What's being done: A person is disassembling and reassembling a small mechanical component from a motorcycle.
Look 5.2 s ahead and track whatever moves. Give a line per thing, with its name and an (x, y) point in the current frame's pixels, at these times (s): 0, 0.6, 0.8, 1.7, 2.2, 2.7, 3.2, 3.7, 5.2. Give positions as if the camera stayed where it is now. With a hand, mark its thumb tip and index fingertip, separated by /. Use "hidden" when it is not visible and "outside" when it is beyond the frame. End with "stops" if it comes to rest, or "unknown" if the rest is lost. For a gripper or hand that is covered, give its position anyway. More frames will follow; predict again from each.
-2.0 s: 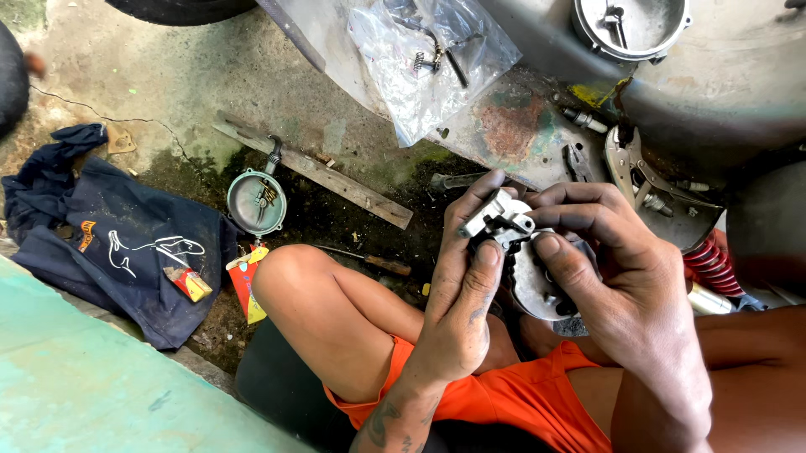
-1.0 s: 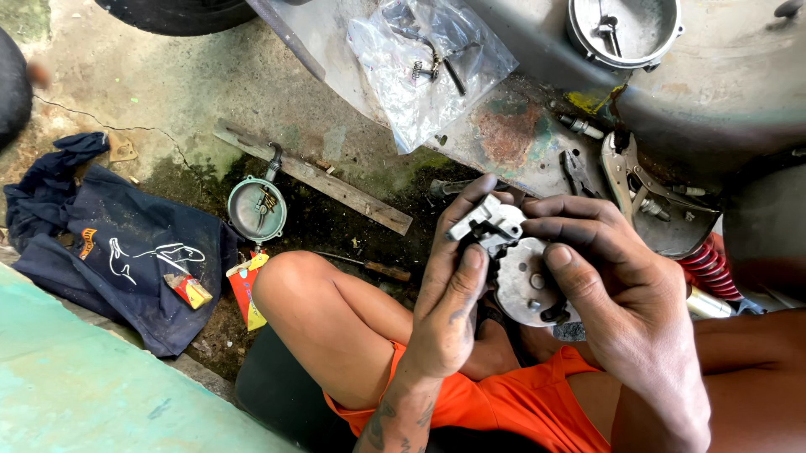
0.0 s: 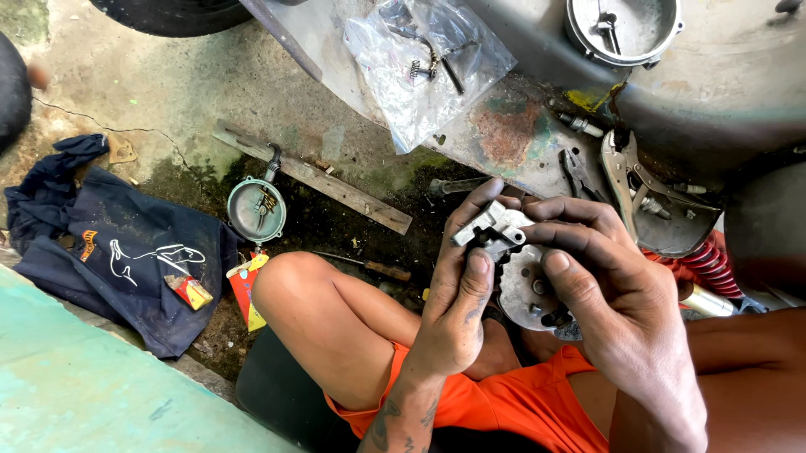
round metal gear selector assembly: (516, 264) (502, 266) (491, 266) (496, 282) (475, 268) (455, 276) (429, 275) (338, 280) (345, 288)
left hand: (477, 255)/(494, 189) (465, 251)/(486, 192) (461, 250)/(482, 204) (490, 292)/(487, 223) (441, 241)/(471, 215) (415, 242)/(452, 221) (384, 245)/(429, 228) (288, 261)/(333, 235) (290, 277)/(344, 249)
right hand: (555, 256)/(526, 236) (538, 268)/(508, 235) (517, 271)/(500, 244) (529, 292)/(511, 261) (492, 277)/(487, 239) (559, 202)/(551, 185) (563, 193)/(554, 179) (443, 263)/(442, 259) (433, 264)/(441, 262)

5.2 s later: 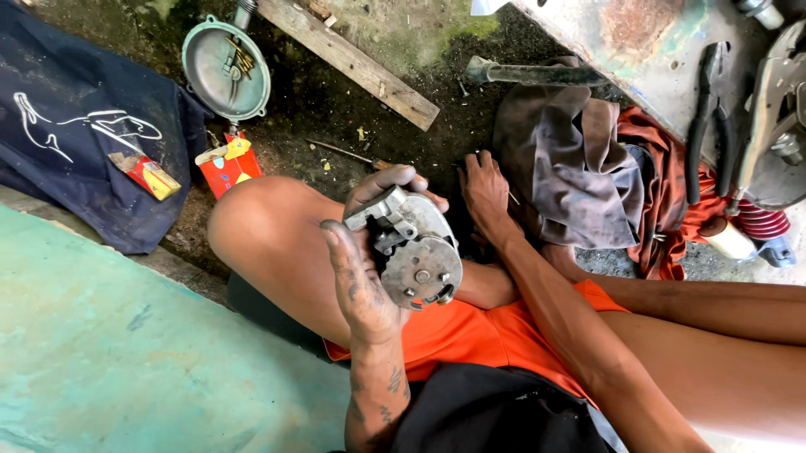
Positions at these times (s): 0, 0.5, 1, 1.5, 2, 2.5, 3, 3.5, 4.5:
round metal gear selector assembly: (412, 250) (460, 220) (649, 271) (748, 326) (708, 298) (645, 269) (641, 275) (679, 300) (634, 328)
left hand: (326, 230)/(406, 183) (383, 184)/(462, 137) (590, 209)/(661, 157) (745, 286)/(783, 221) (711, 260)/(742, 198) (593, 174)/(670, 161) (603, 191)/(662, 167) (658, 253)/(698, 183) (632, 240)/(728, 210)
right hand: (458, 169)/(468, 168) (475, 162)/(479, 167) (745, 231)/(755, 202) (792, 313)/(802, 298) (728, 277)/(731, 260) (727, 251)/(729, 212) (730, 256)/(686, 230) (719, 267)/(719, 244) (761, 330)/(762, 273)

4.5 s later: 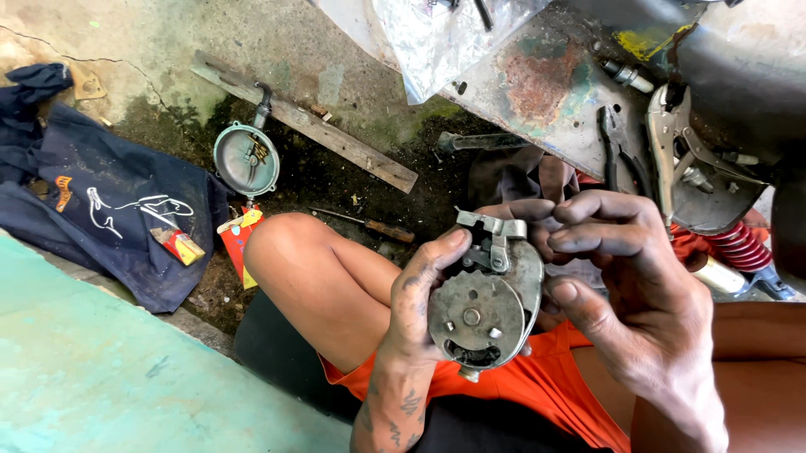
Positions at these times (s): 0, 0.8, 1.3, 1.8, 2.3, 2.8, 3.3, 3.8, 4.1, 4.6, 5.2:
round metal gear selector assembly: (485, 296) (483, 298) (480, 292) (480, 289) (469, 273) (436, 254) (454, 247) (465, 261) (480, 281) (491, 289) (498, 296)
black-handled pliers: (618, 154) (618, 154) (618, 154) (618, 154) (618, 154) (618, 154) (621, 158) (640, 228) (577, 305) (572, 312) (565, 315)
left hand: (465, 230)/(537, 207) (469, 238)/(536, 238) (475, 229)/(541, 237) (468, 231)/(527, 247) (450, 216)/(535, 211) (415, 212)/(473, 194) (435, 198)/(507, 186) (450, 207)/(500, 199) (469, 232)/(505, 236) (491, 238)/(526, 240) (485, 249)/(535, 235)
right hand: (564, 286)/(561, 246) (588, 308)/(584, 264) (592, 313)/(582, 272) (591, 295)/(573, 257) (639, 220)/(635, 183) (535, 236)/(532, 237) (606, 185)/(640, 182) (621, 264)/(594, 226) (589, 348)/(600, 370) (596, 365)/(581, 309) (575, 359)/(569, 378)

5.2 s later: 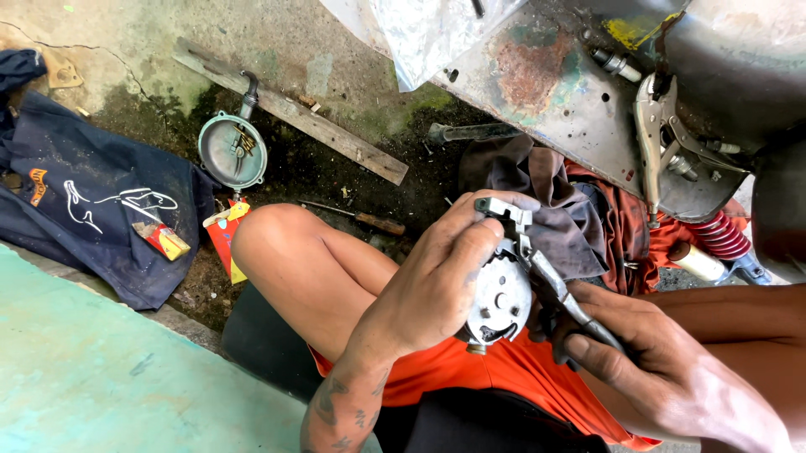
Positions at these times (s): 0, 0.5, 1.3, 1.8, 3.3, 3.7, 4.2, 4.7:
round metal gear selector assembly: (499, 279) (507, 288) (503, 283) (498, 278) (485, 287) (487, 285) (486, 282) (494, 262)
black-handled pliers: (563, 299) (564, 298) (567, 308) (570, 310) (594, 316) (597, 316) (600, 311) (605, 229)
left hand: (486, 231)/(536, 217) (499, 228)/(558, 224) (492, 236)/(547, 230) (499, 220)/(552, 221) (502, 239)/(513, 251) (500, 234)/(508, 249) (490, 216)/(551, 229) (473, 220)/(512, 187)
right hand: (575, 341)/(567, 361) (570, 339)/(599, 361) (559, 333)/(586, 363) (602, 351)/(576, 319) (601, 342)/(657, 373) (593, 339)/(648, 373) (610, 347)/(608, 371) (592, 258)/(602, 283)

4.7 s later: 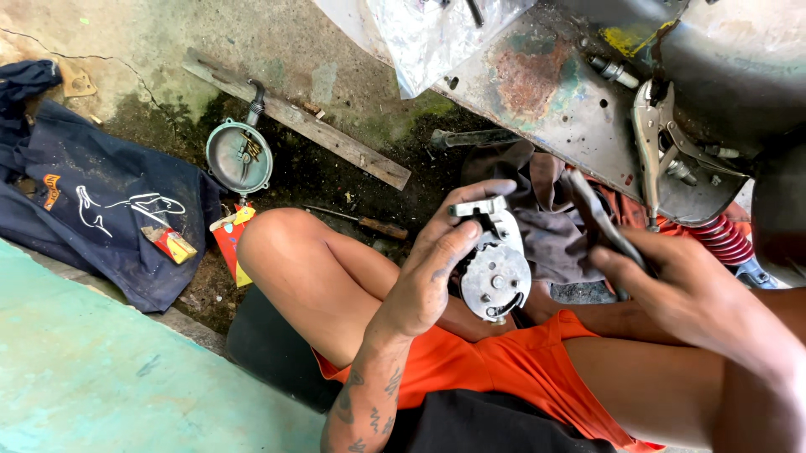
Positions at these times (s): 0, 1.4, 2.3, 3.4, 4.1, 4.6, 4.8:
round metal gear selector assembly: (495, 263) (493, 244) (501, 228) (546, 245) stops
black-handled pliers: (602, 230) (591, 120) stops
left hand: (473, 223)/(512, 191) (452, 226)/(467, 166) (443, 329)/(461, 185) (464, 235)/(498, 179) (473, 235)/(503, 175) (473, 231)/(498, 175) (472, 234)/(495, 173)
right hand: (593, 262)/(603, 286) (562, 180)/(563, 163) (490, 246)/(521, 246) (505, 255)/(605, 230) (510, 260)/(622, 228) (505, 253)/(596, 224) (508, 250)/(593, 224)

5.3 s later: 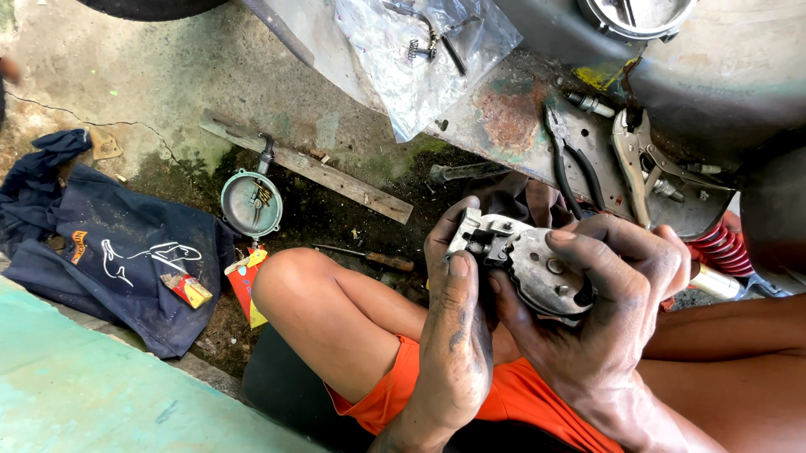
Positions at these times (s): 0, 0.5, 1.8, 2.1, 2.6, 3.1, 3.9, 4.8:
round metal gear selector assembly: (529, 260) (525, 258) (506, 281) (509, 282) (505, 274) (472, 229) (481, 201) (486, 206)
small metal pin: hidden hidden hidden hidden (555, 199) (533, 167) (511, 134) (511, 134)
left hand: (457, 261)/(477, 205) (456, 258)/(473, 204) (472, 251)/(492, 206) (477, 252)/(494, 206) (470, 241)/(494, 204) (436, 200)/(462, 178) (458, 185)/(467, 156) (472, 195)/(472, 164)
right hand: (498, 275)/(572, 241) (496, 277)/(564, 241) (524, 253)/(527, 238) (513, 262)/(527, 234) (561, 200)/(558, 183) (518, 139)/(520, 132) (498, 185)/(485, 177) (496, 188)/(486, 186)

